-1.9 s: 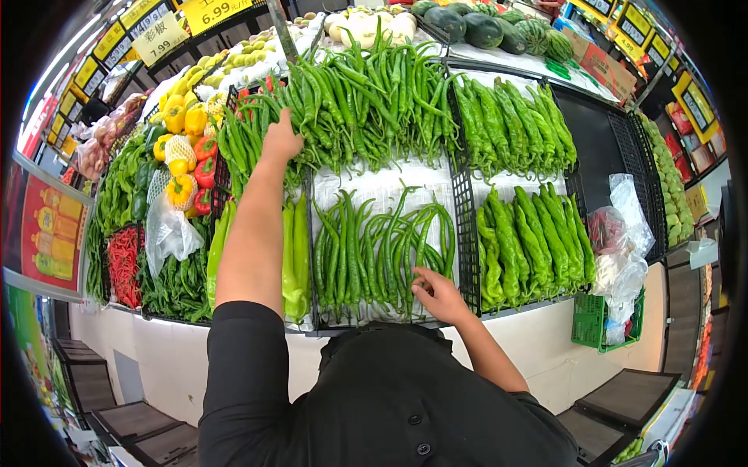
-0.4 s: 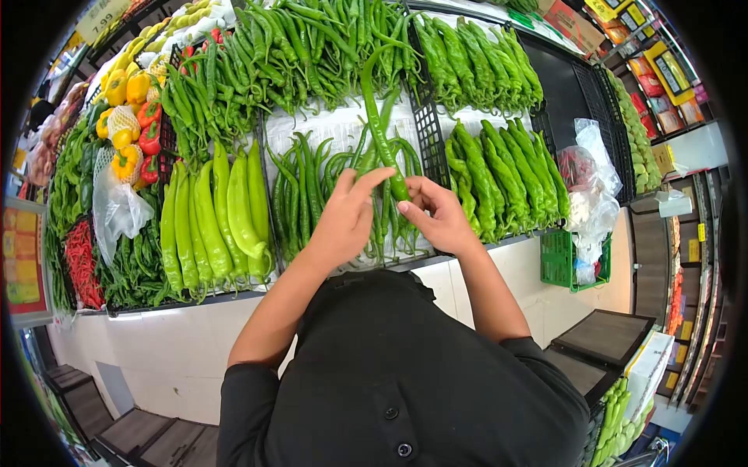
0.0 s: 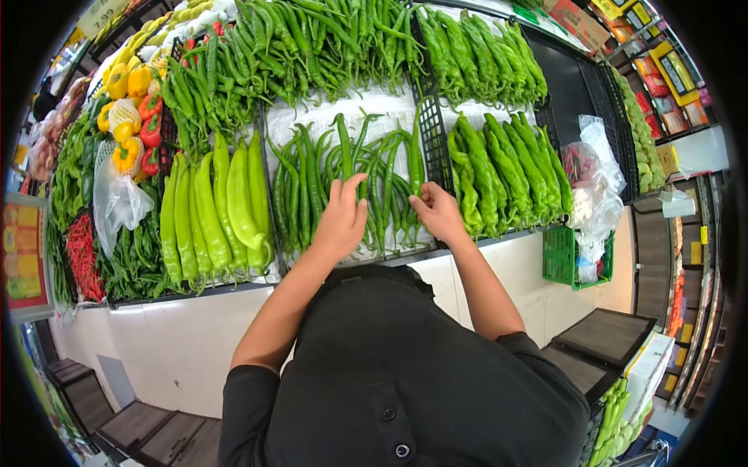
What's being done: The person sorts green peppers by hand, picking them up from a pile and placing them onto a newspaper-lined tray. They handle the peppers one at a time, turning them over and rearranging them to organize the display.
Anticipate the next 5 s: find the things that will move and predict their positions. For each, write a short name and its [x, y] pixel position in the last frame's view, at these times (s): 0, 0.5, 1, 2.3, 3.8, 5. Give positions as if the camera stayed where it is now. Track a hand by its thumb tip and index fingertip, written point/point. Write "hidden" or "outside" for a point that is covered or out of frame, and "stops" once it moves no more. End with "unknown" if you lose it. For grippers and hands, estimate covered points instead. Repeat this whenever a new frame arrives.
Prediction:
slender green pepper: [346, 154] [364, 162] [385, 156] [429, 162] [421, 157] [421, 157]
left hand: [362, 202]/[362, 176] [382, 206]/[379, 181] [394, 216]/[395, 184] [436, 206]/[438, 174] [239, 66]/[236, 59] [186, 48]/[195, 42]
right hand: [411, 198]/[419, 196] [397, 208]/[410, 202] [400, 192]/[399, 182] [445, 199]/[450, 174] [397, 232]/[389, 214] [388, 220]/[379, 200]

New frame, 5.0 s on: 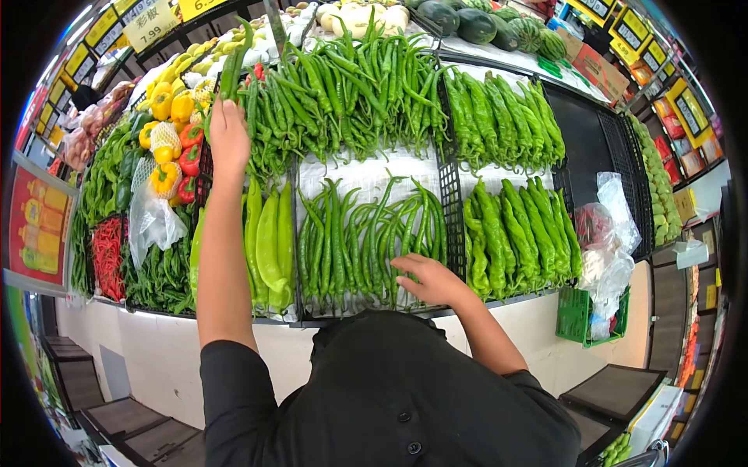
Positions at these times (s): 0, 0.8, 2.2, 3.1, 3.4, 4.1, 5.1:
large hooked green pepper: [235, 68] [390, 216] [466, 231] [459, 225] [438, 215] [409, 224] [415, 224]
thin light green pepper: [224, 84] [374, 211] [393, 241] [382, 243] stops
left hand: [229, 101]/[237, 94] [382, 274]/[381, 270] [400, 271]/[389, 266] [391, 271]/[383, 266] [393, 269]/[387, 267] [408, 276]/[399, 272] [411, 276]/[401, 264]
right hand: [400, 281]/[394, 262] [375, 245]/[366, 234] [460, 234]/[450, 229] [452, 233]/[441, 229] [432, 221]/[424, 217] [406, 240]/[412, 220] [416, 246]/[426, 213]

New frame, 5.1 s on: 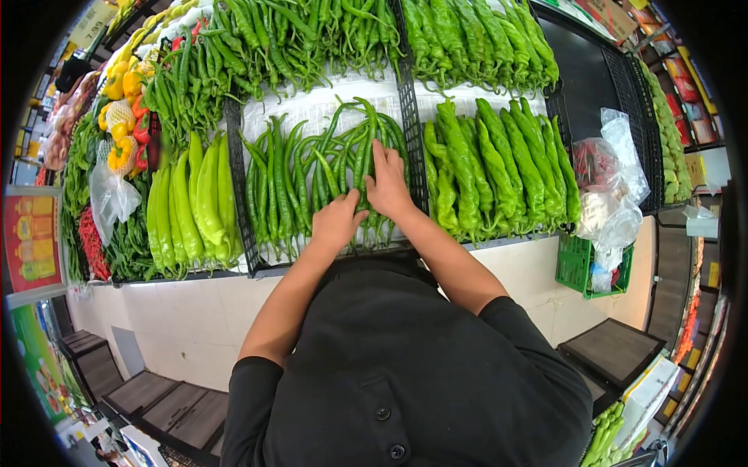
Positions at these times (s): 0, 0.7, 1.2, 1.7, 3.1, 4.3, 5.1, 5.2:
straight tapered green pepper: hidden hidden hidden hidden hidden [138, 26] [355, 135] [365, 138]
bright green pepper: hidden hidden hidden hidden hidden [153, 71] [330, 125] [318, 150]
left hand: [366, 214]/[353, 201] [364, 213]/[351, 208] [360, 212]/[349, 209] [340, 187]/[339, 151] [200, 44]/[199, 38] [156, 38]/[157, 34] [329, 114]/[356, 100] [316, 136]/[331, 115]
right hand: [370, 179]/[378, 141] [369, 180]/[378, 142] [378, 199]/[385, 163] [381, 220]/[383, 192] [366, 237]/[367, 215] [341, 231]/[342, 210] [386, 175]/[400, 144] [395, 188]/[411, 157]

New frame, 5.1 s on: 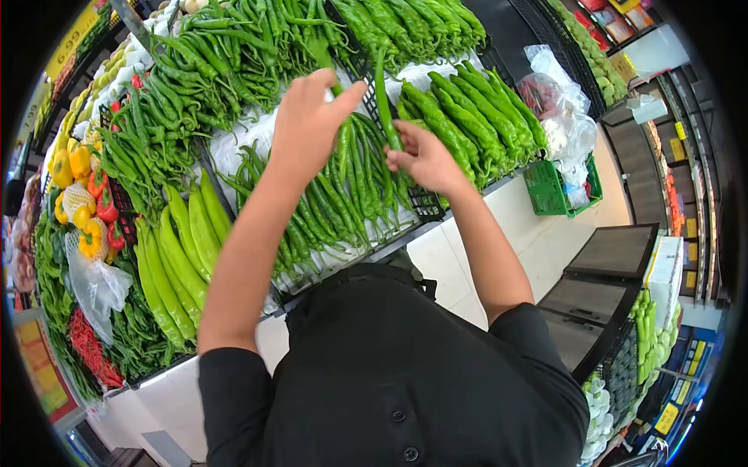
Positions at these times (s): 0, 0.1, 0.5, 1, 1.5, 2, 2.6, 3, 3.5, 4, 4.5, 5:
straight tapered green pepper: [385, 111] [385, 118] [372, 138] [371, 142] [374, 147] [372, 142] [360, 132] stops
bright green pepper: [340, 117] [324, 149] [312, 206] [311, 206] [310, 209] [316, 201] [335, 184] [364, 185] [374, 146] [370, 151] stops
left hand: [333, 109]/[363, 86] [316, 138]/[331, 110] [307, 206]/[319, 182] [318, 197]/[316, 184] [318, 196]/[315, 185] [327, 195]/[323, 178] [358, 184]/[365, 198] [380, 182]/[377, 176] [380, 167]/[378, 164] [344, 206]/[344, 193] [336, 220]/[338, 209] [335, 233]/[334, 219]
right hand: [389, 156]/[389, 127] [395, 169]/[398, 138] [396, 180]/[395, 156] [394, 183]/[395, 166] [407, 178]/[396, 166] [401, 186]/[397, 164] [369, 210]/[366, 189] [391, 188]/[391, 167] [386, 182]/[389, 161] stops

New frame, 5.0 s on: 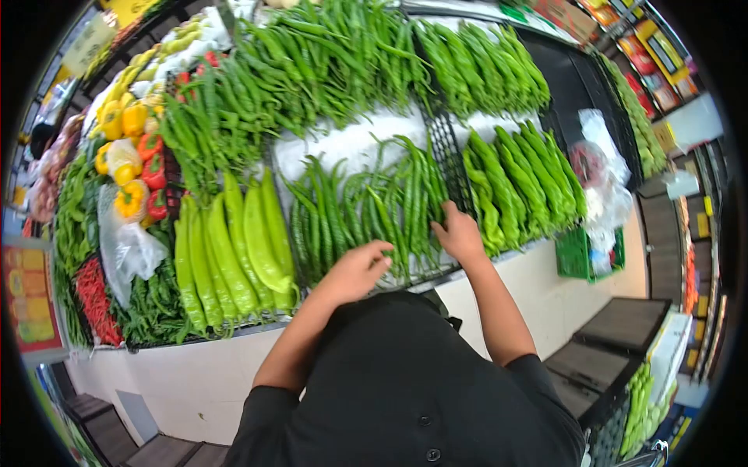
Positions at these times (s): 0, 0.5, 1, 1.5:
short green pepper: hidden hidden [200, 85] [181, 91]
left hand: [389, 262]/[389, 248] [231, 106]/[226, 98] [213, 99]/[198, 99] [197, 104]/[193, 112]
right hand: [435, 225]/[445, 208] [444, 242]/[453, 216] [445, 258]/[450, 232] [434, 250]/[434, 226]

